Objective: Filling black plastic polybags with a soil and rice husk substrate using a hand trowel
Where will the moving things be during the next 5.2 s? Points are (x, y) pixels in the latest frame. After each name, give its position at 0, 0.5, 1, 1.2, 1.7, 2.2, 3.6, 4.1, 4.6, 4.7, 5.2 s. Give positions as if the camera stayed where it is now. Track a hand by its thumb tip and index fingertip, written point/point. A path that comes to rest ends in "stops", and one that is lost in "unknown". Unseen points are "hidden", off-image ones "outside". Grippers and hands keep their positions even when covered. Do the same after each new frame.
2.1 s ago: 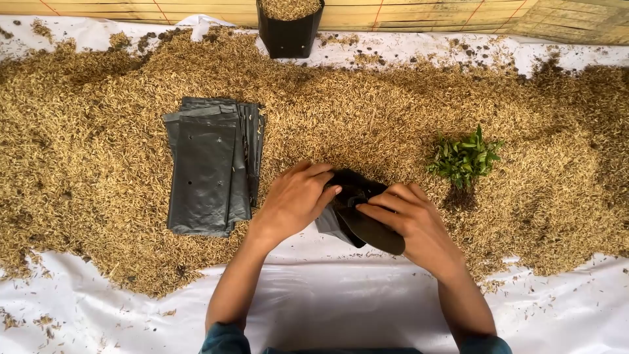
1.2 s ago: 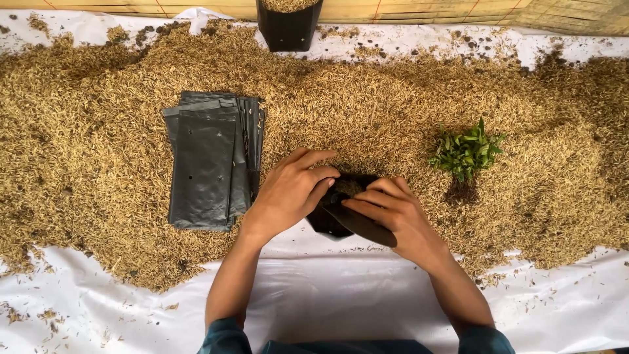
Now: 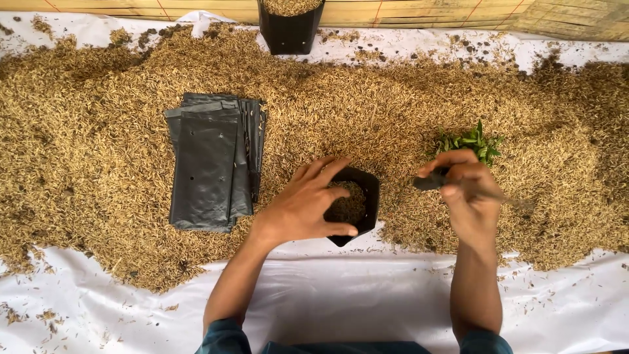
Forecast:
dark hand trowel: (438, 180) (426, 179) (423, 178) (410, 169) (388, 145) (399, 136) (426, 122) (390, 124) (374, 129) (372, 128) (386, 125)
left hand: (353, 235)/(346, 201) (341, 228)/(336, 227) (325, 164)/(327, 146) (305, 177)/(315, 166) (319, 244)/(314, 180) (327, 227)/(308, 185) (332, 225)/(314, 178) (332, 226)/(314, 184) stops
right hand: (446, 179)/(444, 181) (440, 198)/(456, 181) (432, 190)/(444, 178) (424, 190)/(428, 177) (403, 160)/(400, 143) (414, 147)/(411, 133) (449, 136)/(444, 118) (412, 135)/(405, 120) (389, 143)/(383, 126) (388, 143)/(381, 129) (404, 136)/(395, 122)

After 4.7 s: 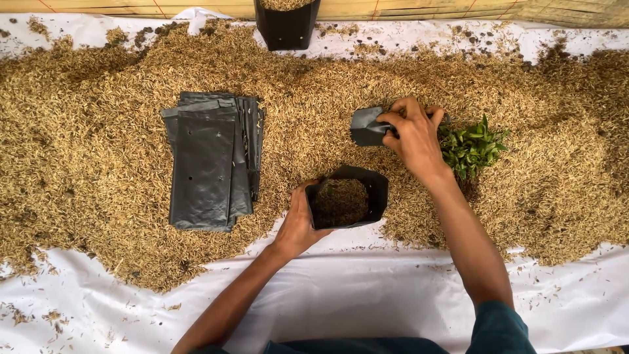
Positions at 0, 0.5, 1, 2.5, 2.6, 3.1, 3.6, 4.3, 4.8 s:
dark hand trowel: (372, 127) (386, 125) (388, 167) (409, 77) (417, 60) (413, 57) (368, 50) (410, 43) (368, 46)
right hand: (389, 142)/(381, 128) (404, 135)/(395, 121) (410, 175)/(398, 161) (422, 86)/(422, 63) (434, 75)/(437, 40) (430, 77)/(440, 72) (378, 67)/(375, 60) (429, 47)/(425, 36) (391, 67)/(392, 42)

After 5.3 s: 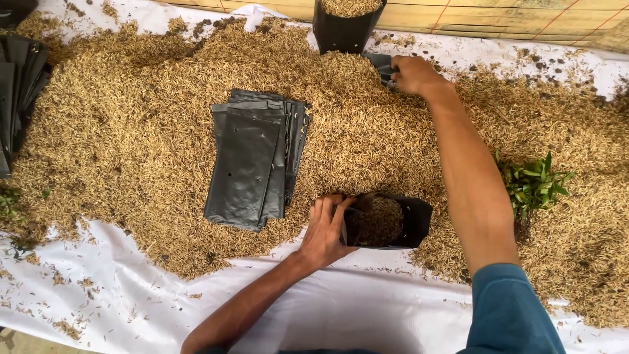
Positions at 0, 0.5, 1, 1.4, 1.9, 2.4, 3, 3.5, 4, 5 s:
dark hand trowel: (383, 68) (384, 61) (460, 91) (484, 47) (438, 72) (440, 45) (417, 45) (378, 68) (360, 66) (463, 97)
right hand: (400, 84)/(387, 71) (395, 71)/(392, 73) (483, 97)/(475, 103) (500, 53)/(507, 65) (466, 83)/(451, 72) (464, 77)/(458, 65) (446, 65)/(432, 43) (402, 78)/(388, 67) (384, 79)/(368, 64) (486, 100)/(476, 83)

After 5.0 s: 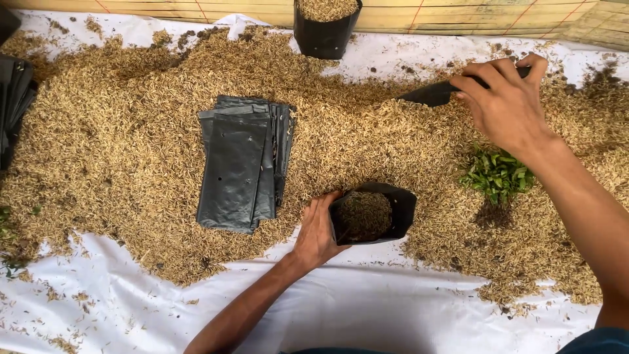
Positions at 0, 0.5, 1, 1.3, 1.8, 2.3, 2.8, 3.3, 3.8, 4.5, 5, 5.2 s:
dark hand trowel: (438, 92) (422, 101) (441, 106) (433, 162) (409, 192) (499, 136) (494, 128) (441, 124) (433, 125) (452, 120) (450, 178) (438, 191)
open black polybag, partly filled: (371, 213) (374, 212) (372, 212) (372, 216) (369, 216) (375, 220) (370, 219) (377, 211) (383, 200) (380, 209) (384, 217) (383, 221)
left hand: (358, 243)/(334, 193) (359, 239)/(337, 192) (360, 244)/(335, 189) (362, 247)/(337, 191) (339, 238)/(334, 183) (345, 187)/(354, 166) (348, 256)/(333, 187) (356, 241)/(343, 190) (364, 225)/(346, 176) (379, 252)/(351, 180) (373, 183)/(382, 182) (378, 175)/(387, 173)
right hand: (459, 94)/(448, 78) (434, 108)/(433, 90) (457, 110)/(451, 100) (451, 160)/(437, 151) (438, 182)/(427, 164) (525, 138)/(537, 125) (510, 125)/(519, 114) (459, 123)/(458, 118) (449, 125)/(448, 121) (467, 125)/(466, 115) (473, 182)/(466, 170) (462, 197)/(462, 177)

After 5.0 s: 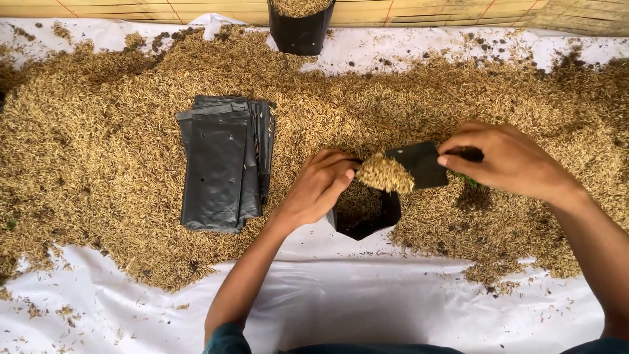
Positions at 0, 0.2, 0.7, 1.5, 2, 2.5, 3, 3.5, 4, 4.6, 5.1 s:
dark hand trowel: (425, 163) (414, 177) (430, 175) (444, 186) (405, 185) (408, 190) (405, 186) (390, 196) (400, 209) (397, 205) (472, 190)
open black polybag, partly filled: (363, 205) (362, 209) (361, 208) (355, 202) (359, 198) (361, 197) (356, 190) (357, 192) (357, 194) (354, 197) (360, 198)
left hand: (349, 172)/(360, 171) (353, 163)/(364, 162) (352, 175)/(354, 167) (345, 229)/(323, 176) (357, 224)/(324, 167) (358, 225)/(323, 169) (349, 219)/(319, 168) (356, 224)/(325, 167) (359, 227)/(326, 169) (356, 246)/(335, 162) (358, 227)/(353, 192)
right hand: (446, 165)/(440, 154) (436, 180)/(436, 161) (441, 177)/(467, 167) (448, 188)/(439, 174) (405, 180)/(402, 179) (409, 187)/(407, 188) (404, 183)/(404, 183) (386, 192)/(388, 188) (394, 208)/(395, 204) (385, 207)/(387, 198) (456, 191)/(451, 188)

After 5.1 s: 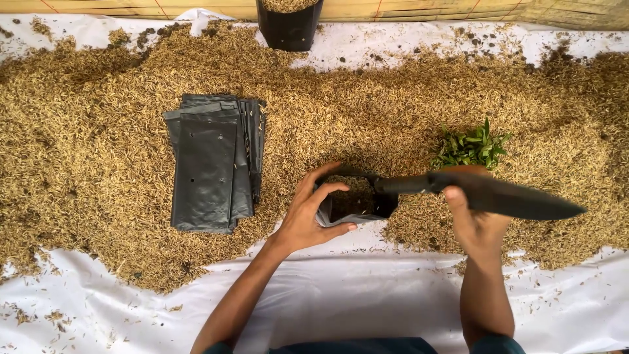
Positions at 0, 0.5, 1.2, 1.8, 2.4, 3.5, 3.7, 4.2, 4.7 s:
dark hand trowel: (467, 189) (382, 204) (384, 228) (394, 233) (395, 220) (478, 132) (422, 150) (399, 144) (461, 130)
left hand: (353, 227)/(348, 192) (325, 209)/(314, 202) (335, 173)/(345, 165) (314, 191)/(338, 166) (316, 192)/(344, 166) (319, 199)/(341, 164) (319, 199)/(341, 165) (319, 200)/(341, 165) (326, 198)/(345, 163)
right hand: (451, 190)/(446, 187) (381, 206)/(380, 203) (383, 233)/(382, 225) (393, 236)/(389, 226) (396, 223)/(391, 212) (458, 158)/(442, 153) (437, 158)/(439, 162) (411, 143)/(422, 152) (479, 150)/(488, 145)

